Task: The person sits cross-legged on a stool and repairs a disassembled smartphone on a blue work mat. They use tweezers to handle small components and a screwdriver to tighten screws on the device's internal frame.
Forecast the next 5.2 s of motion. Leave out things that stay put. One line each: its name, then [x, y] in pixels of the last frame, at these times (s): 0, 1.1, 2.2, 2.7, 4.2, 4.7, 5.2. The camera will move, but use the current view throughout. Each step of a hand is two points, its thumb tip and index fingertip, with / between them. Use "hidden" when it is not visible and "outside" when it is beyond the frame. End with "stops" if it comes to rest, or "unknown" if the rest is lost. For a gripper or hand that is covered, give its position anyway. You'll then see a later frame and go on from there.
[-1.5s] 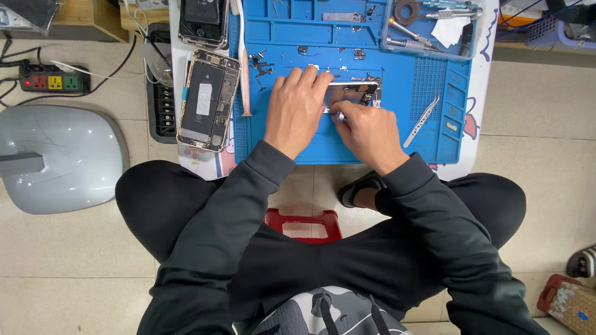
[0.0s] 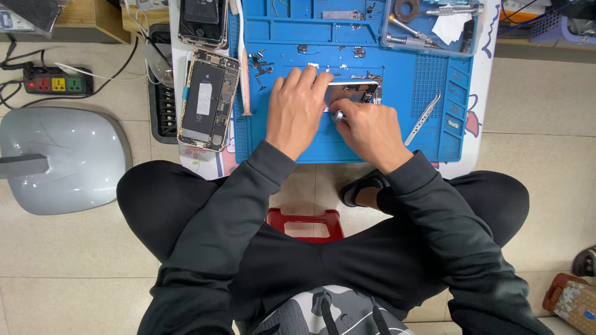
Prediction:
silver precision screwdriver: [339, 115] [346, 122] [353, 119] [480, 59] [435, 34] stops
metal tweezers: [422, 120] [422, 120] [422, 120] [422, 120] [415, 130] [429, 131] [419, 110]
left hand: [318, 106]/[328, 80] [316, 105]/[326, 82] [318, 100]/[335, 65] [305, 96]/[327, 95] [329, 110]/[338, 90] [333, 112]/[338, 91] [330, 117]/[339, 95]
right hand: [346, 119]/[338, 112] [352, 128]/[340, 114] [349, 125]/[346, 111] [501, 35]/[461, 55] [425, 120]/[427, 113] [435, 121]/[432, 110] [434, 115]/[440, 99]

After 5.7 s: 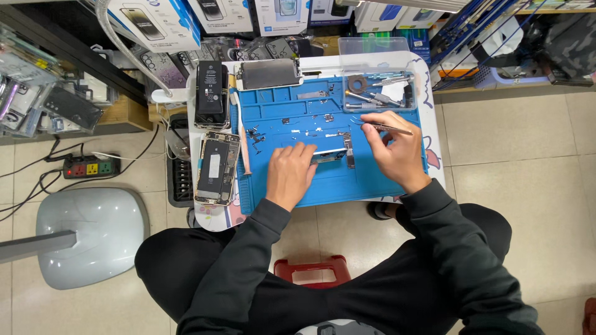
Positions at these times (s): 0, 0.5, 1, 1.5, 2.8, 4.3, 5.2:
metal tweezers: [384, 128] [338, 96] [335, 97] [333, 97] [367, 124] [374, 122] [361, 143]
left hand: [314, 166]/[315, 150] [313, 163]/[311, 148] [313, 160]/[312, 146] [313, 160]/[312, 147] [317, 146]/[312, 130] [319, 151]/[320, 150] [319, 153]/[320, 151]
right hand: [365, 122]/[362, 116] [324, 103]/[324, 99] [322, 104]/[322, 100] [321, 104]/[321, 101] [349, 129]/[345, 132] [360, 125]/[355, 127] [339, 144]/[336, 140]

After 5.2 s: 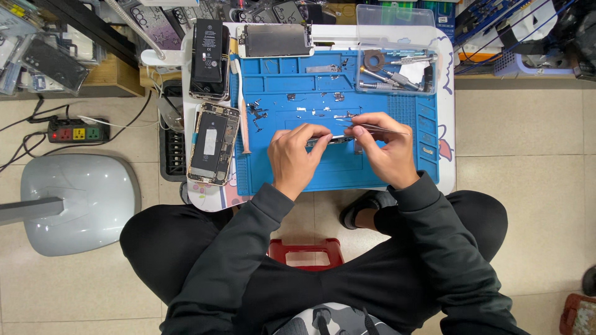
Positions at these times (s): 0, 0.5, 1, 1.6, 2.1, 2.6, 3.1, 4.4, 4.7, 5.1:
metal tweezers: [377, 128] [369, 132] [380, 133] [366, 143] [367, 144] [366, 148] [365, 149] [365, 147] [366, 143] [373, 131]
right hand: [352, 128]/[349, 124] [351, 130]/[350, 126] [355, 130]/[356, 123] [346, 135]/[343, 138] [346, 135]/[344, 139] [345, 137]/[341, 143] [344, 137]/[341, 144] [343, 138]/[338, 144] [343, 135]/[339, 139] [348, 131]/[346, 129]

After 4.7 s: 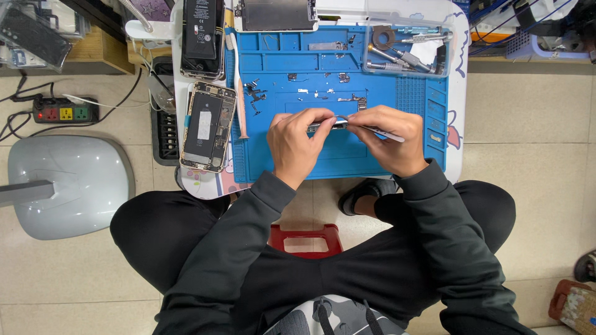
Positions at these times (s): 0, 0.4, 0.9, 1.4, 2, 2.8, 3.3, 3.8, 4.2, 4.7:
metal tweezers: [374, 130] [382, 118] [378, 128] [347, 141] [344, 139] [363, 141] [426, 117] [422, 114] [416, 125] [416, 125]
left hand: [331, 118]/[332, 116] [331, 121]/[333, 113] [314, 122]/[326, 109] [311, 121]/[323, 113] [314, 122]/[322, 115] [314, 121]/[324, 111] [311, 120]/[323, 112] [309, 121]/[320, 112] [306, 122]/[314, 119] [299, 119]/[314, 115]
right hand: [349, 121]/[345, 125] [354, 116]/[353, 114] [355, 126]/[354, 124] [333, 135]/[329, 132] [332, 134]/[330, 132] [344, 140]/[344, 138] [441, 92]/[435, 83] [421, 120]/[427, 99] [426, 100]/[427, 90] [414, 61]/[416, 53]

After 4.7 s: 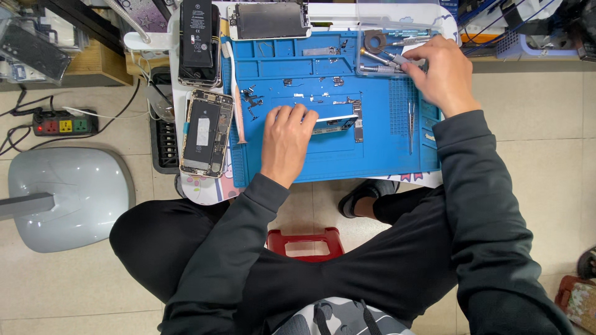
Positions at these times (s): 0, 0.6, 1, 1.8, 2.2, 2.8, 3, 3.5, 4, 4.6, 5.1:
white-edged phone screen assembly: [319, 126] [319, 125] [317, 125] [316, 123] [317, 124] [316, 123] [316, 124] [315, 123] [312, 124] [308, 123] [307, 124]
silver precision screwdriver: [403, 61] [409, 69] [337, 120] [326, 118] [326, 118] [325, 119] [324, 120] [324, 120] [320, 115] [312, 113] [308, 114]
left hand: [295, 123]/[309, 119] [295, 122]/[310, 117] [302, 122]/[312, 115] [302, 127]/[314, 112] [302, 126]/[313, 112] [303, 127]/[313, 112] [304, 128]/[312, 113] [303, 127]/[313, 113] [300, 127]/[308, 105] [300, 133]/[298, 111] [300, 134]/[298, 110]
right hand: [405, 63]/[407, 55] [400, 68]/[403, 62] [332, 117]/[333, 117] [322, 116]/[327, 121] [322, 117]/[326, 119] [322, 117]/[328, 120] [323, 117]/[328, 120] [322, 119]/[327, 124] [320, 114]/[318, 110] [311, 110]/[310, 108] [309, 112]/[308, 108]

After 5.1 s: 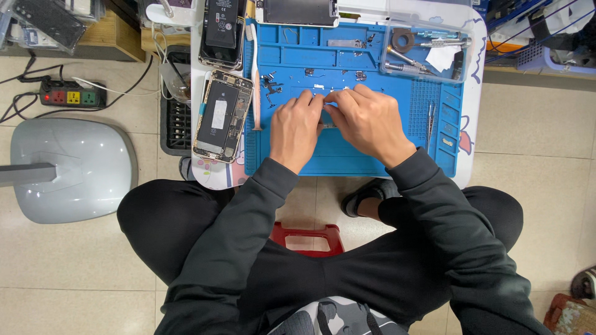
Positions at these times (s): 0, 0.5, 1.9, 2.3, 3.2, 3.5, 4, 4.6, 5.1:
silver precision screwdriver: [333, 105] [335, 103] hidden [351, 111] [388, 102] [373, 121] [349, 116] stops
left hand: [318, 126]/[320, 101] [317, 125]/[320, 103] [318, 125]/[321, 106] [318, 127]/[323, 105] [317, 126]/[323, 101] [319, 124]/[319, 116] [319, 125]/[320, 110] stops
right hand: [333, 103]/[332, 99] [335, 102]/[332, 98] [335, 108]/[336, 108] [343, 111]/[346, 113] [378, 94]/[373, 87] [362, 110]/[369, 119] [338, 110]/[347, 115] stops

